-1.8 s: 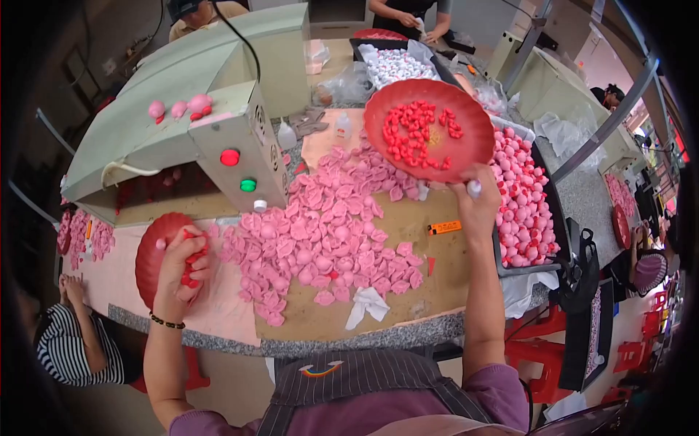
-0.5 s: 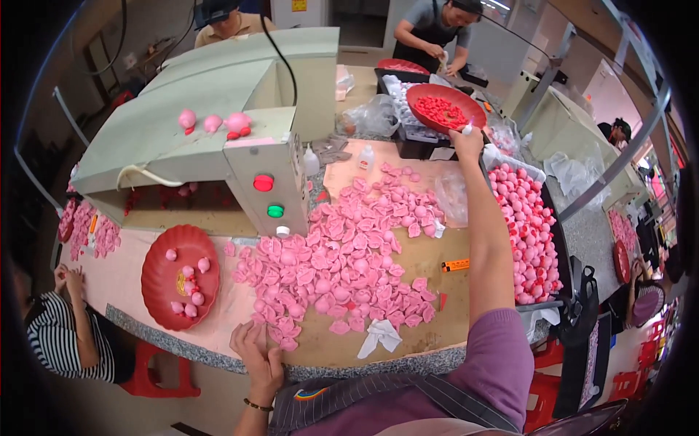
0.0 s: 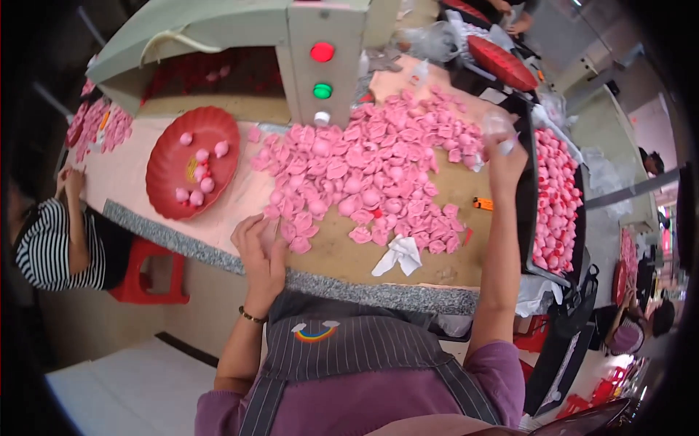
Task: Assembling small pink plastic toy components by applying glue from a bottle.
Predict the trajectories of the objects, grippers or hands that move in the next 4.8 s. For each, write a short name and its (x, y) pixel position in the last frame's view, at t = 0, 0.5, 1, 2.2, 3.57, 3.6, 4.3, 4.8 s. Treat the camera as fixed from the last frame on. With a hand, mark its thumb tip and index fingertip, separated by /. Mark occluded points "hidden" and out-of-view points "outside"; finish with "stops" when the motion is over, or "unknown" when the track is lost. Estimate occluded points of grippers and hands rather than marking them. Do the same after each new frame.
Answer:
glue bottle with purple nozzle: (506, 146) (438, 305) (401, 282) (368, 240) (429, 262) (429, 263) (410, 284) (409, 282)
red plastic toy feet piece: (377, 214) (377, 214) (377, 214) hidden (395, 259) (394, 259) (384, 272) (376, 266)
left hand: (279, 243)/(266, 219) (300, 240)/(268, 208) (341, 250)/(314, 206) (332, 235)/(340, 216) (360, 273)/(363, 260) (361, 274)/(363, 260) (371, 274)/(378, 258) (374, 270)/(379, 253)
right hand: (492, 136)/(493, 142) (420, 288)/(429, 279) (387, 280)/(382, 262) (382, 232)/(374, 219) (401, 263)/(406, 253) (399, 265)/(405, 254) (386, 271)/(387, 267) (383, 277)/(382, 269)

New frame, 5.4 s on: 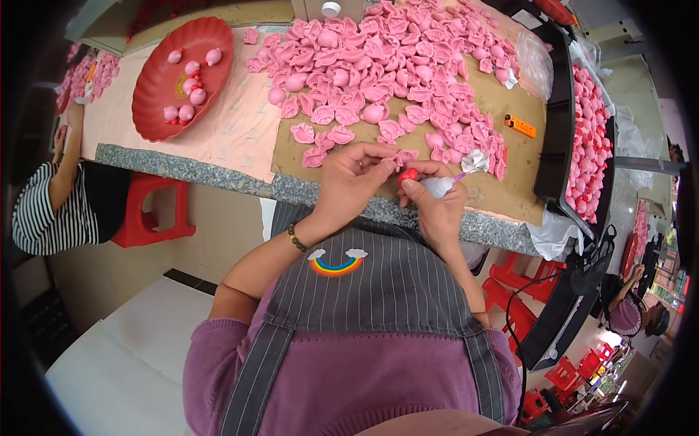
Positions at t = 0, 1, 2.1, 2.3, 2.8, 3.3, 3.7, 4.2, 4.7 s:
glue bottle with purple nozzle: (439, 186) (423, 200) (432, 200) (428, 201) (437, 196) (496, 203) (495, 204) (464, 209) (458, 159)
crumpled white tissue: (475, 161) (475, 161) (475, 161) (475, 161) (475, 161) (484, 167) (513, 187) stops
red plastic toy feet piece: (408, 175) (401, 184) (388, 180) (386, 179) (393, 174) (385, 158) (387, 161) (392, 184) (366, 148)
pink plastic toy half shell: (393, 162) (396, 177) (402, 182) (399, 184) (406, 179) (396, 160) (404, 162) (402, 193) (381, 153)
left hand: (390, 163)/(395, 151) (388, 175)/(393, 167) (392, 188)/(392, 148) (390, 189)/(396, 147) (396, 186)/(403, 156) (378, 160)/(387, 142) (388, 166)/(396, 144) (395, 198)/(405, 166) (373, 156)/(381, 136)
right hand: (406, 182)/(410, 167) (396, 185)/(408, 182) (405, 189)/(402, 174) (399, 193)/(399, 177) (405, 189)/(406, 174) (495, 189)/(498, 176) (473, 186)/(480, 171) (437, 206)/(436, 192) (437, 167)/(441, 141)

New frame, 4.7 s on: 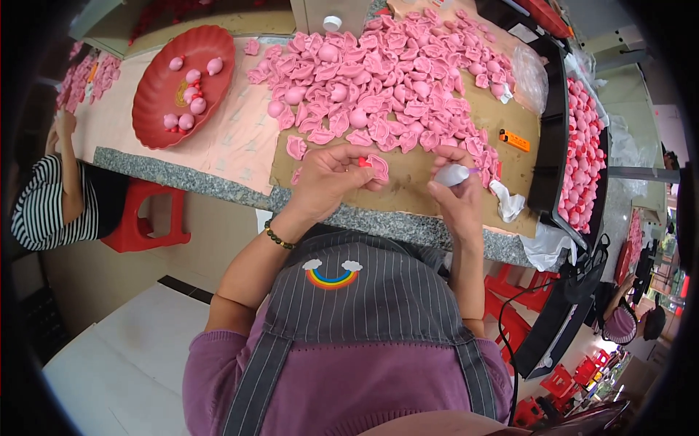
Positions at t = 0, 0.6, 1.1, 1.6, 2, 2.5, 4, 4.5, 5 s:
glue bottle with purple nozzle: (452, 174) (439, 192) (446, 212) (437, 210) stops
red plastic toy feet piece: (363, 162) (367, 177) (369, 180) (373, 183) (375, 184) (375, 183) (374, 184) (370, 180) (367, 177)
pink plastic toy half shell: (377, 168) (379, 177) (381, 178) (386, 181) (386, 182) (387, 182) (386, 185) (381, 178) (378, 173)
left hand: (369, 171)/(377, 151) (368, 182)/(379, 160) (371, 187)/(379, 164) (373, 192)/(384, 171) (374, 192)/(385, 172) (373, 191)/(385, 172) (376, 192)/(387, 171) (372, 187)/(381, 164) (370, 182)/(378, 156)
right hand: (432, 182)/(436, 156) (433, 203)/(435, 185) (429, 218)/(449, 200) (421, 214)/(440, 200) stops

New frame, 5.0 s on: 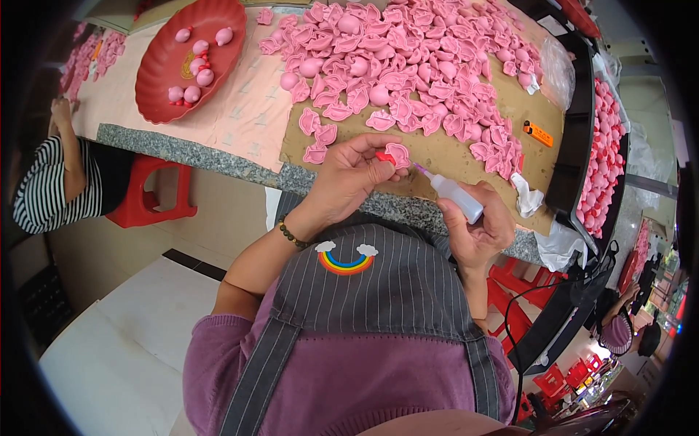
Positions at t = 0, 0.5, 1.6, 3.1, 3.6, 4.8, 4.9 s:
glue bottle with purple nozzle: (458, 197) (456, 205) (457, 203) (463, 196) (468, 202) (501, 205) (518, 203)
right hand: (439, 200)/(461, 188) (439, 207)/(458, 196) (439, 205)/(459, 196) (453, 196)/(466, 186) (456, 203)/(471, 192) (478, 199)/(494, 191) (492, 182)/(504, 183)

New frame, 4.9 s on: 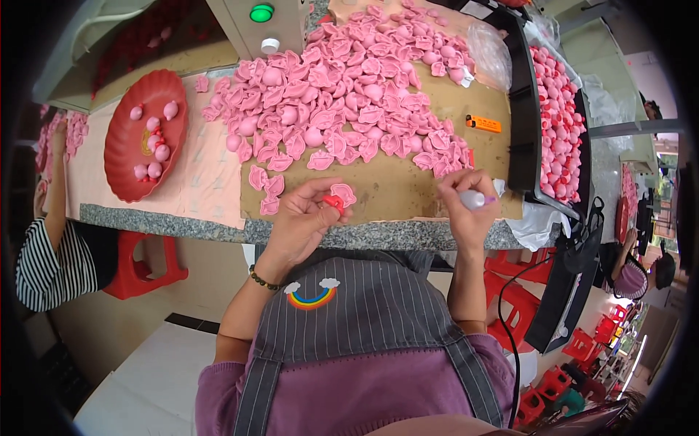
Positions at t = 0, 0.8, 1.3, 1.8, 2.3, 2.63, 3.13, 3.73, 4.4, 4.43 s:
glue bottle with purple nozzle: (473, 199) (470, 83) (444, 168) (426, 185) (424, 206) (415, 217) stops
red plastic toy feet piece: (333, 203) (333, 200) (355, 188) (355, 196) (359, 197) (362, 201) (362, 202) stops
pink plastic toy half shell: (343, 195) (342, 194) (366, 182) (367, 189) (368, 192) stops
pink plastic toy half shell: (455, 74) (455, 80) (404, 171) (387, 189) (377, 198) (367, 205) (361, 208) stops
left hand: (335, 210)/(339, 180) (334, 206)/(339, 177) (355, 195)/(366, 165) (356, 201)/(366, 174) (351, 203)/(364, 180) (355, 205)/(362, 181) (360, 210)/(364, 184) stops
right hand: (442, 187)/(453, 185) (453, 84)/(458, 77) (418, 180)/(416, 146) (408, 193)/(401, 168) (390, 204)/(395, 180) (379, 210)/(387, 188) (375, 213)/(383, 190) stops

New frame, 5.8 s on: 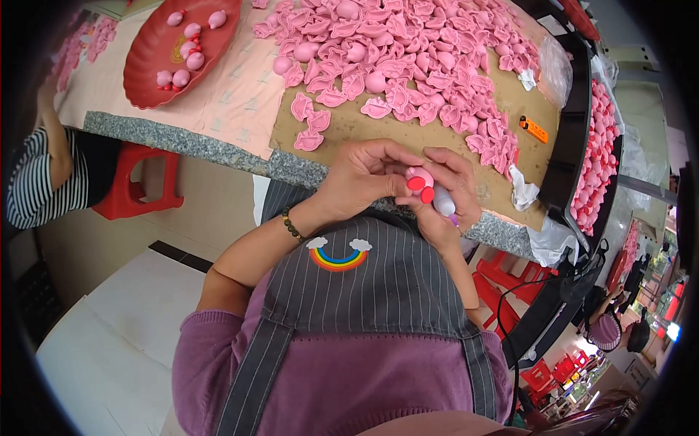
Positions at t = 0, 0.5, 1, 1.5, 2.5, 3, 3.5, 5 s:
glue bottle with purple nozzle: (443, 203) (447, 211) (446, 211) (435, 195) (422, 216) (421, 215) (422, 208) (445, 216)
red plastic toy feet piece: (421, 189) (422, 197) (423, 196) (403, 167) (405, 186) (403, 184) (405, 177) hidden
pink plastic toy half shell: (414, 174) (413, 184) (413, 185) (399, 175) (396, 194) stops
pink plastic toy half shell: (425, 178) (425, 186) (425, 184) (413, 179) (405, 197) (404, 195) (406, 189) (405, 187)
left hand: (407, 186)/(415, 162) (409, 194)/(415, 178) (408, 194)/(408, 183) (389, 171)/(393, 155) (386, 183)/(397, 178) unknown
right hand: (397, 196)/(423, 164) (400, 208)/(423, 170) (400, 208)/(422, 169) (390, 191)/(412, 155) (380, 211)/(404, 194) (378, 208)/(403, 190) (380, 202)/(403, 185) (404, 195)/(414, 190)

